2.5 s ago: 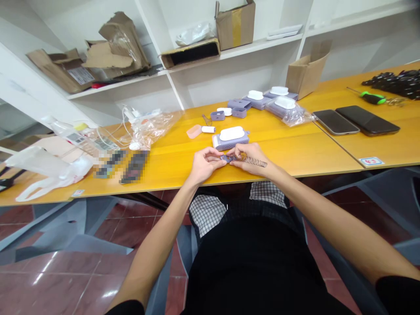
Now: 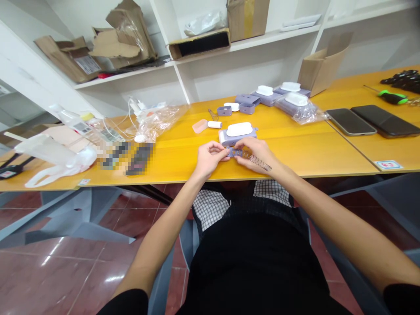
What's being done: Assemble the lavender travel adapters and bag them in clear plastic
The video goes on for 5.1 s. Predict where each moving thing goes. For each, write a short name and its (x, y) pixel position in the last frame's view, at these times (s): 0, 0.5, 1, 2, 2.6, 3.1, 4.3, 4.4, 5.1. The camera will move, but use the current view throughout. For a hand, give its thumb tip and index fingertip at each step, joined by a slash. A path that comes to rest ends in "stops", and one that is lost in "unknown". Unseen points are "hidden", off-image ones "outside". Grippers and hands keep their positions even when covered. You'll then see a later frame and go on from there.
left hand: (233, 150)/(223, 151) (235, 152)/(225, 152) (236, 155)/(226, 154) (235, 154)/(225, 153) (235, 155)/(226, 153) (235, 154)/(235, 155) (232, 149)/(233, 153) (231, 149)/(233, 152) (234, 151)/(236, 155)

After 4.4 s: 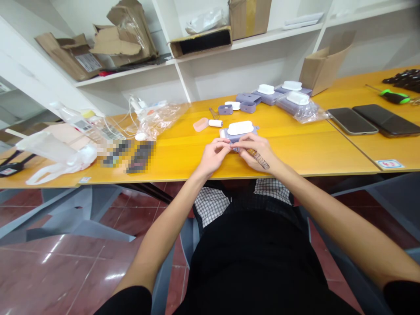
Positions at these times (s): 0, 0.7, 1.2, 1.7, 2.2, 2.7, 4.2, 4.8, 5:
left hand: (232, 147)/(233, 151) (235, 150)/(237, 153) (233, 150)/(233, 149) (236, 153)/(231, 149) (236, 157)/(233, 153) (237, 158)/(230, 153) (236, 154)/(227, 152) stops
right hand: (240, 150)/(231, 149) (237, 155)/(234, 153) (238, 155)/(235, 153) (239, 155)/(236, 153) (240, 156)/(241, 151) (240, 155)/(241, 156) (237, 155)/(238, 149) stops

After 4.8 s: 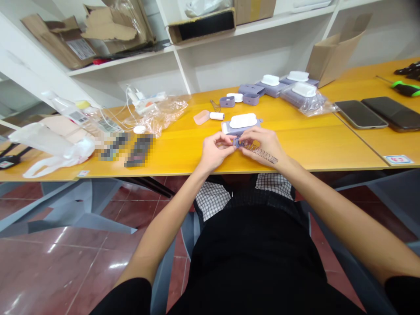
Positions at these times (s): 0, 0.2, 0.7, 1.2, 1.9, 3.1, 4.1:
small lavender plastic plate: (238, 143) (239, 142) (239, 142) (240, 144) (244, 149) (242, 149) (239, 149)
long metal coil spring: (260, 152) (261, 155) (243, 163) (249, 151) (264, 129) (260, 134) (259, 142)
left hand: (239, 148)/(229, 145) (237, 147)/(230, 145) (238, 147)/(234, 141) (237, 148)/(234, 144) (242, 155)/(243, 146) (242, 154)/(240, 149) (241, 155)/(234, 150)
right hand: (240, 148)/(239, 144) (240, 149)/(239, 143) (241, 149)/(243, 148) (237, 148)/(233, 143) (244, 143)/(250, 144) (244, 151)/(248, 143) (241, 151)/(239, 149)

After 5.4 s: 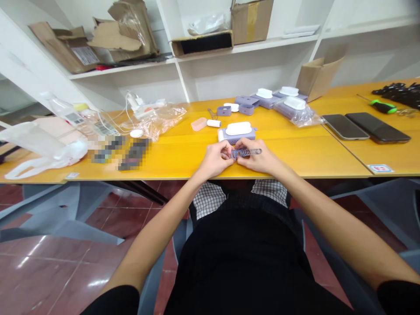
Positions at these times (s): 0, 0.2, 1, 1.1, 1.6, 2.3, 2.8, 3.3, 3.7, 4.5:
long metal coil spring: (248, 152) (254, 151) (256, 151) (256, 152) (256, 155) (255, 154) (251, 154) (257, 151) (257, 155) (251, 160)
left hand: (234, 160)/(230, 157) (236, 160)/(231, 155) (234, 153)/(227, 150) (233, 152)/(226, 149) (232, 151)/(225, 148) (232, 150)/(225, 148) (233, 151)/(226, 149) (231, 152)/(224, 148) (231, 152)/(225, 148) (234, 154)/(226, 149)

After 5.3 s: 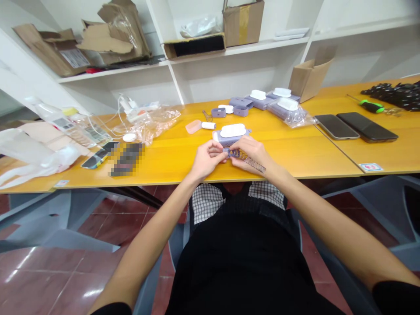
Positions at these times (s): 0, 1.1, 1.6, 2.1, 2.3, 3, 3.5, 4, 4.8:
long metal coil spring: (249, 161) (222, 165) (229, 163) (217, 139) (217, 140) (229, 140) (227, 141) (215, 147) (211, 150)

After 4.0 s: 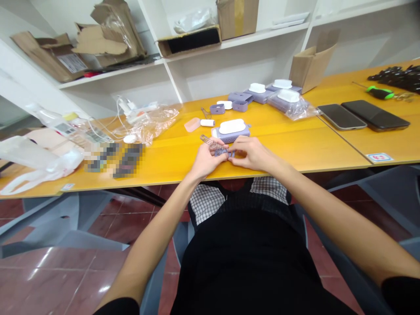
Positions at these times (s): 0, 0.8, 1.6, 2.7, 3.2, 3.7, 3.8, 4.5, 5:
long metal coil spring: (214, 144) (210, 147) (210, 148) (206, 151) (208, 153) (214, 151) (217, 153) (208, 143) (218, 135)
left hand: (230, 157)/(223, 146) (231, 155)/(222, 148) (230, 156)/(221, 149) (229, 156)/(221, 151) (230, 156)/(221, 151) (233, 157)/(224, 151) (233, 158)/(225, 151) (229, 155)/(226, 147) (226, 149)/(219, 139)

